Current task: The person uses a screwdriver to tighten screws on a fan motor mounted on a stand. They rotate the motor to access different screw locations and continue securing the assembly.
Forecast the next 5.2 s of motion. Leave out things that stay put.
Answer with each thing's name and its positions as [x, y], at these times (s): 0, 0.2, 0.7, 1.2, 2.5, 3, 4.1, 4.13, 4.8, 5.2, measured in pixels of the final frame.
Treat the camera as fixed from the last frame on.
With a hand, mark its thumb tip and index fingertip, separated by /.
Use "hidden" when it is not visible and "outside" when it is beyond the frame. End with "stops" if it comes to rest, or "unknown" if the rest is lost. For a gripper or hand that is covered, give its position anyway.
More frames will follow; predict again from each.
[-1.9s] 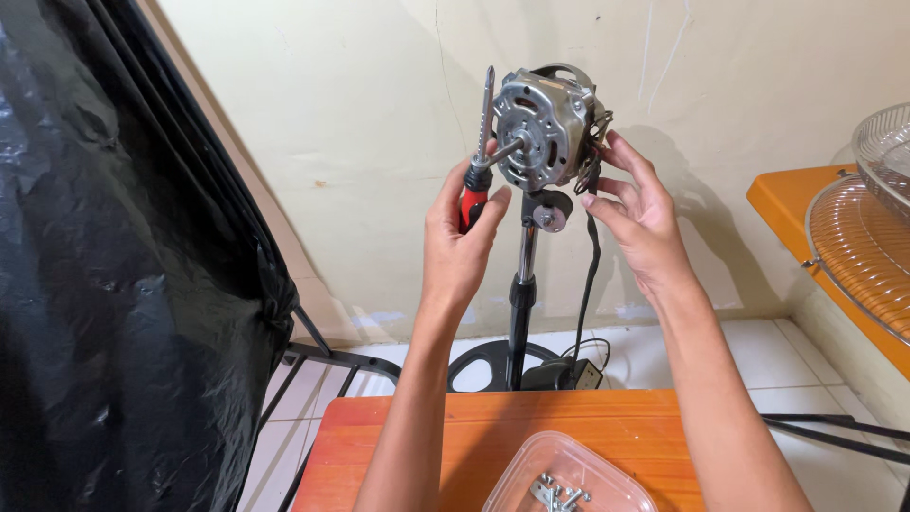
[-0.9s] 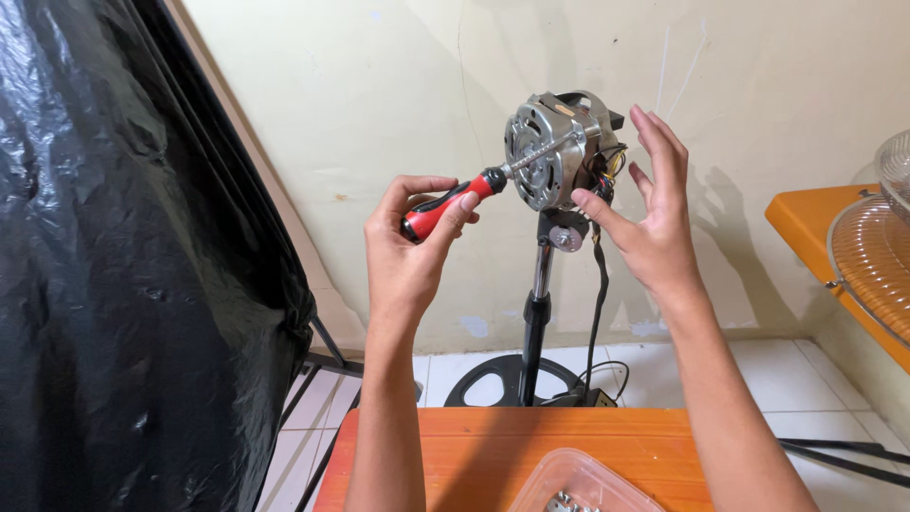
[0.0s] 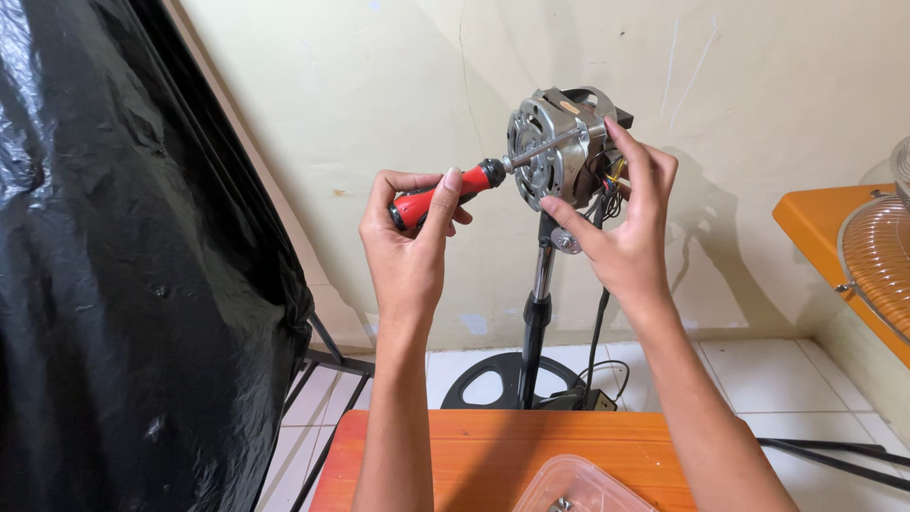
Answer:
red and black screwdriver: [489, 174] [485, 178] [497, 174] [500, 172] [501, 190] [507, 200] [544, 177] [544, 178] [525, 182] [507, 143]
small silver screw: [586, 132] [586, 137] [592, 138] [592, 137] [594, 143] [595, 144] [609, 143] [609, 144] [612, 142] [607, 133]
left hand: [456, 176]/[442, 188] [450, 176]/[435, 190] [454, 187]/[423, 183] [437, 178]/[427, 188] [471, 190]/[466, 213] [504, 208]/[486, 212] [537, 203]/[557, 152] [537, 201]/[558, 152] [549, 193]/[547, 174] [497, 135]/[458, 120]

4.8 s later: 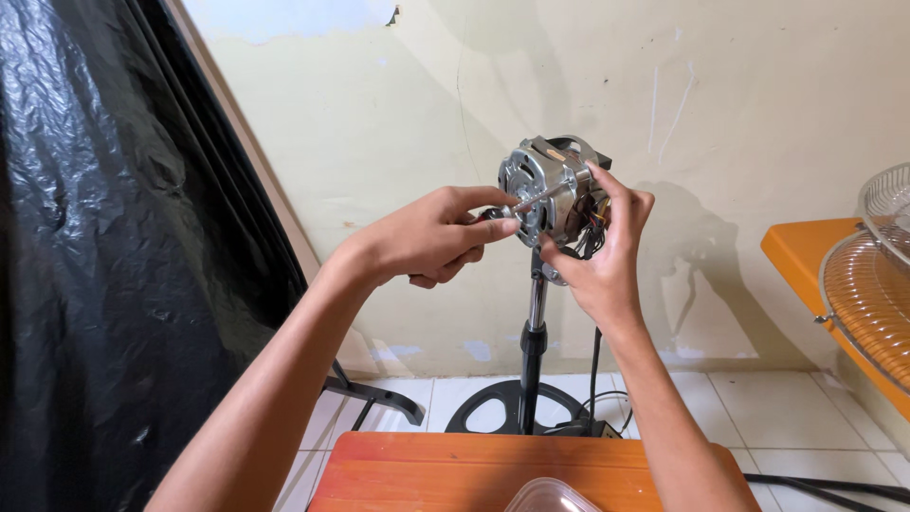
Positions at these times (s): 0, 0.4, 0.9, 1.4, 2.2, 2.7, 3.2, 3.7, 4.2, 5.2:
red and black screwdriver: [498, 215] [473, 184] [461, 205] [462, 204] [463, 207] [463, 207] [459, 204] [463, 207] [472, 205] [487, 212]
small silver screw: [573, 179] [558, 176] [550, 181] [545, 181] [550, 183] [549, 182] [546, 183] [550, 180] [555, 177] [562, 172]
left hand: [516, 227]/[520, 207] [463, 178]/[431, 165] [395, 208]/[400, 213] [383, 222]/[394, 201] [390, 215]/[407, 220] [383, 221]/[393, 204] [375, 217]/[393, 190] [385, 228]/[401, 199] [393, 224]/[426, 220] [447, 243]/[445, 223]
right hand: [541, 240]/[592, 164] [533, 240]/[580, 162] [524, 242]/[573, 167] [521, 241]/[571, 166] [522, 242]/[573, 167] [522, 242]/[573, 165] [551, 216]/[584, 153] [585, 190]/[578, 164] [580, 177]/[579, 161] [596, 169]/[582, 151]

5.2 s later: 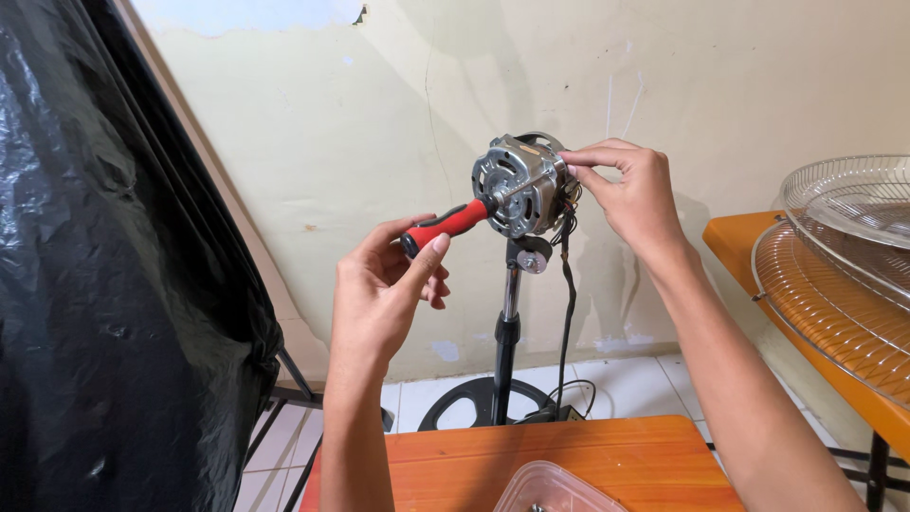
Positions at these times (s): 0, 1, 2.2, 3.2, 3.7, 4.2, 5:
left hand: [445, 238]/[438, 219] [460, 250]/[447, 211] [438, 224]/[447, 234] [451, 230]/[451, 222] [456, 233]/[455, 226] [457, 229]/[459, 236] [458, 230]/[458, 225]

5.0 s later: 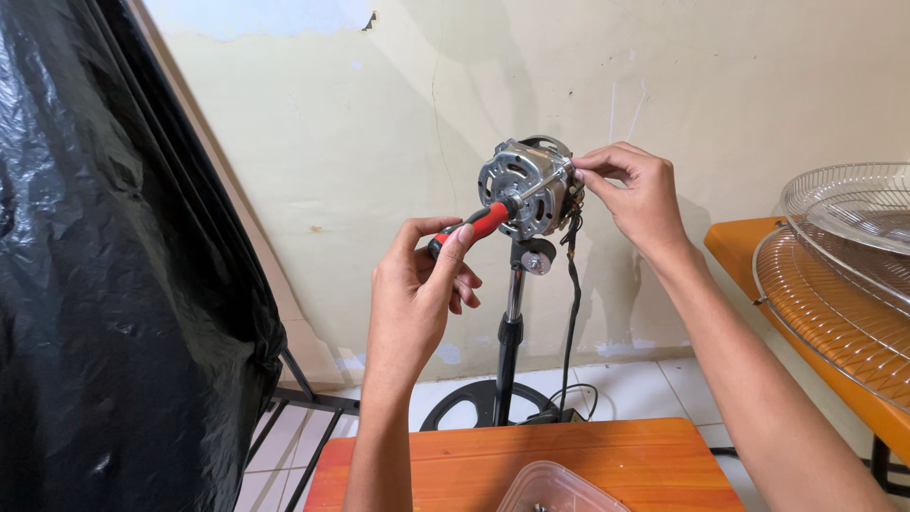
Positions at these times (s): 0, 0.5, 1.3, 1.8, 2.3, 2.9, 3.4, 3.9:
red and black screwdriver: [500, 210] [503, 213] [523, 268] [514, 228] [525, 196] [524, 196] [513, 351] [522, 428]
left hand: [464, 231]/[463, 226] [466, 233]/[463, 228] [506, 270]/[476, 272] [480, 266]/[471, 250] [551, 211]/[538, 195] [532, 204]/[516, 213] [526, 377]/[527, 369] [522, 453]/[537, 438]
right hand: [579, 172]/[575, 161] [579, 172]/[574, 159] [577, 172]/[571, 160] [589, 181]/[572, 169] [581, 190]/[567, 175] [578, 212]/[570, 196] [554, 425]/[541, 412] [565, 461]/[552, 445]

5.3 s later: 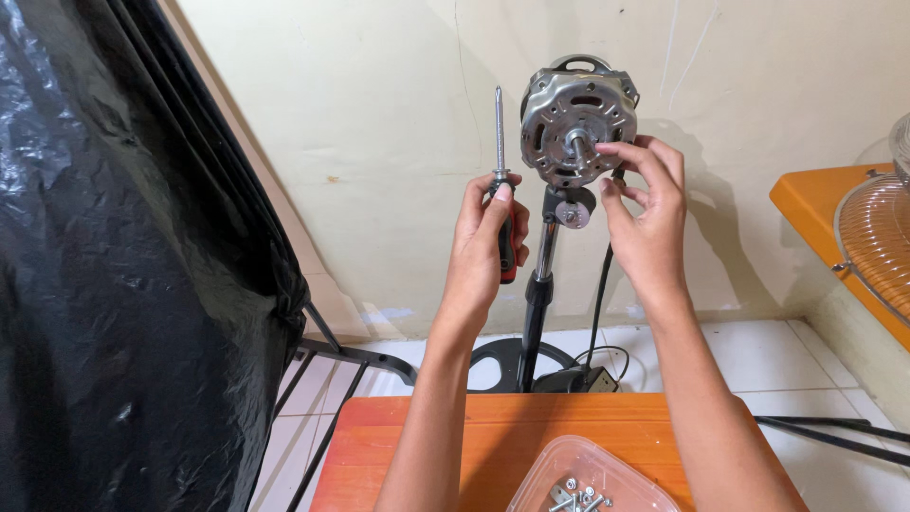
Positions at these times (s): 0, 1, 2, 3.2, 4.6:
red and black screwdriver: [502, 188] [492, 173] [492, 240] [508, 225] [498, 218]
silver fan motor: [579, 122] [563, 129] [553, 126] [562, 120] [550, 123]
left hand: [504, 187]/[520, 184] [501, 181]/[504, 157] [496, 259]/[500, 227] [504, 236]/[513, 207] [482, 232]/[504, 209]
right hand: [602, 186]/[603, 150] [579, 195]/[628, 150] [578, 194]/[603, 161] [609, 182]/[612, 166] [592, 190]/[593, 169]

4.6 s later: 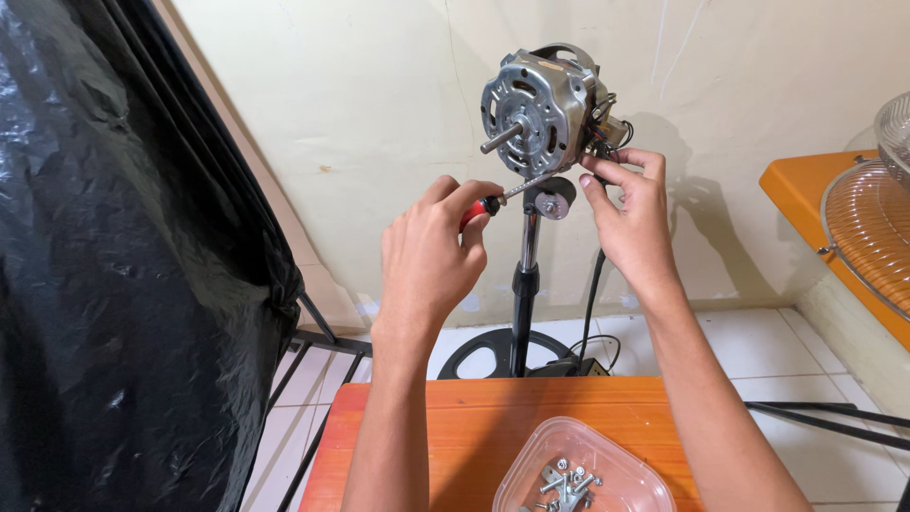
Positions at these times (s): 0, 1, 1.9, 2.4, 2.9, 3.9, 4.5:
red and black screwdriver: [489, 205] [517, 196] [523, 199] [523, 203] [519, 191] [504, 191] [508, 203]
left hand: [474, 219]/[495, 196] [507, 210]/[503, 192] [521, 218]/[515, 192] [508, 206]/[508, 216] [498, 218]/[485, 195] [489, 204]/[458, 204] [488, 218]/[449, 220]
right hand: [583, 178]/[584, 157] [565, 188]/[582, 146] [586, 187]/[594, 153] [581, 193]/[590, 154] [573, 191]/[595, 148] [578, 185]/[587, 157] [569, 179]/[588, 167]

